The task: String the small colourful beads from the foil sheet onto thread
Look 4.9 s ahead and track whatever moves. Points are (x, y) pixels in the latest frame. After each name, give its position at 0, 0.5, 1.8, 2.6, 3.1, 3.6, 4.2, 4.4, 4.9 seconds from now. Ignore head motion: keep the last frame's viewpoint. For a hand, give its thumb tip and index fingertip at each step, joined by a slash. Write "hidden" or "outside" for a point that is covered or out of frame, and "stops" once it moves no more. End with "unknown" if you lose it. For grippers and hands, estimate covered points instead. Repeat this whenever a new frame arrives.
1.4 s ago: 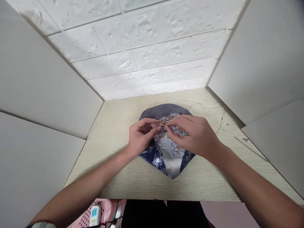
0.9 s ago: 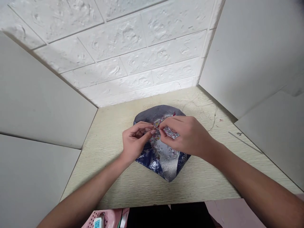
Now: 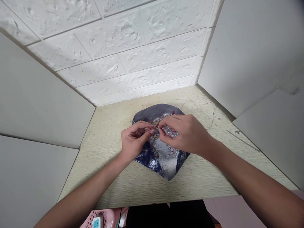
thin beading thread: (157, 128) (158, 128) (131, 111) (171, 126) (173, 130) (170, 132) (165, 136) (163, 137) (162, 137)
left hand: (155, 132)/(154, 130) (156, 134)/(156, 131) (95, 96)/(99, 103) (165, 125)/(168, 130) unknown
right hand: (163, 129)/(162, 131) (162, 130)/(162, 131) (166, 124)/(165, 124) (172, 129)/(171, 132) (175, 133)/(173, 131) (173, 136)/(170, 132) (168, 141)/(166, 140) (166, 141)/(164, 140) (165, 141)/(163, 140)

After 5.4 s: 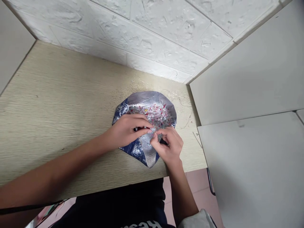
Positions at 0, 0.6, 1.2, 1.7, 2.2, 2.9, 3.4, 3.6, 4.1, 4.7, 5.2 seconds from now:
thin beading thread: (154, 132) (153, 130) (156, 132) (151, 112) (192, 99) (169, 108) (184, 117) (177, 111) (163, 93) (194, 56) (185, 43)
left hand: (150, 130)/(154, 130) (150, 131)/(153, 132) (148, 133)/(152, 134) (111, 84)/(110, 88) unknown
right hand: (155, 135)/(155, 135) (153, 133)/(153, 134) (159, 136)/(159, 138) (176, 131)/(174, 130) (197, 87)/(194, 81) (169, 112)/(165, 112) (185, 120)/(180, 115) (177, 114)/(174, 108) (161, 93)/(159, 94) (201, 47)/(193, 54) (207, 27)/(194, 46)

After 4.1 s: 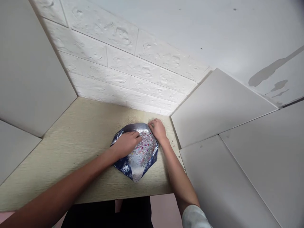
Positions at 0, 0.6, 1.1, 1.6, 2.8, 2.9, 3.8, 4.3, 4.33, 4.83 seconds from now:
thin beading thread: (151, 124) (161, 107) (148, 107) (150, 100) (150, 108) (155, 106) (148, 137) (148, 145) (148, 145) (139, 154)
left hand: (137, 141)/(138, 143) (141, 143)/(143, 136) (138, 111)/(136, 117) (80, 71)/(70, 83) (120, 101)/(106, 109) (123, 104)/(112, 112) (145, 138)/(139, 140) (148, 144)/(139, 151) (148, 144)/(138, 152) (134, 161)/(129, 163)
right hand: (149, 124)/(148, 125) (162, 104)/(161, 105) (151, 106)/(151, 108) (177, 109)/(177, 111) (184, 109)/(179, 114) (181, 110)/(179, 110) (151, 142)/(149, 142) (146, 147)/(145, 150) (147, 147)/(145, 151) (140, 156)/(138, 157)

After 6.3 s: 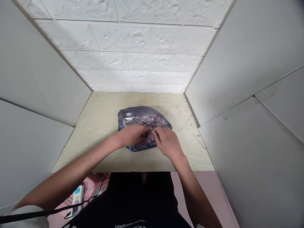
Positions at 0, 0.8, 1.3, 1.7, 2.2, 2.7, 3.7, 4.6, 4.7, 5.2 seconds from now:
thin beading thread: (152, 130) (148, 121) (145, 126) (144, 126) (143, 127) (143, 128) (144, 130) stops
left hand: (145, 137)/(147, 138) (142, 125)/(143, 125) (141, 125)/(142, 125) (141, 126)/(142, 127) (141, 127)/(143, 128) (141, 127)/(143, 128) (143, 130)/(143, 130) (143, 131)/(144, 129) stops
right hand: (154, 132)/(155, 135) (151, 123)/(148, 122) (148, 127)/(147, 129) (147, 127)/(146, 130) (145, 127)/(147, 132) (144, 128)/(149, 134) (146, 130)/(148, 134) (148, 130)/(149, 135) stops

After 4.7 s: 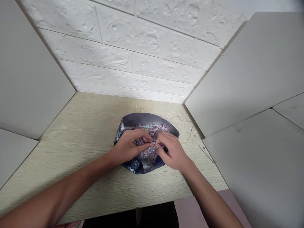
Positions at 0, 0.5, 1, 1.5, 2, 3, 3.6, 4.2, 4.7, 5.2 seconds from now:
thin beading thread: (154, 143) (155, 143) (154, 143) (154, 143) (151, 133) (144, 123) (156, 142) (177, 133) (164, 139) (156, 139)
left hand: (153, 144)/(153, 143) (153, 145)/(157, 144) (154, 145)/(155, 144) (154, 145)/(154, 146) (141, 124)/(138, 127) (112, 102)/(109, 104) (154, 144)/(156, 146) (148, 150)/(146, 151) (151, 146)/(153, 148) (152, 142)/(154, 139)
right hand: (158, 144)/(160, 150) (158, 145)/(159, 148) (157, 145)/(157, 148) (156, 145)/(156, 147) (159, 141)/(158, 142) (167, 141)/(165, 141) (155, 149)/(153, 139) (202, 133)/(197, 131) (167, 141)/(163, 139) (162, 142)/(158, 142)

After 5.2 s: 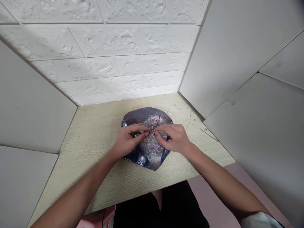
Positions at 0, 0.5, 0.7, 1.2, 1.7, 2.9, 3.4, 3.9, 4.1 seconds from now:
thin beading thread: (153, 131) (152, 130) (152, 130) (153, 131) (153, 132) (151, 134) (119, 121) (125, 119) (149, 127)
right hand: (158, 133)/(155, 133) (156, 133)/(153, 133) (156, 133)/(154, 133) (156, 133)/(154, 134) (156, 134)/(154, 135) (155, 136)/(154, 136) (160, 136)/(161, 137) (167, 128)/(160, 122) (154, 140)/(149, 125)

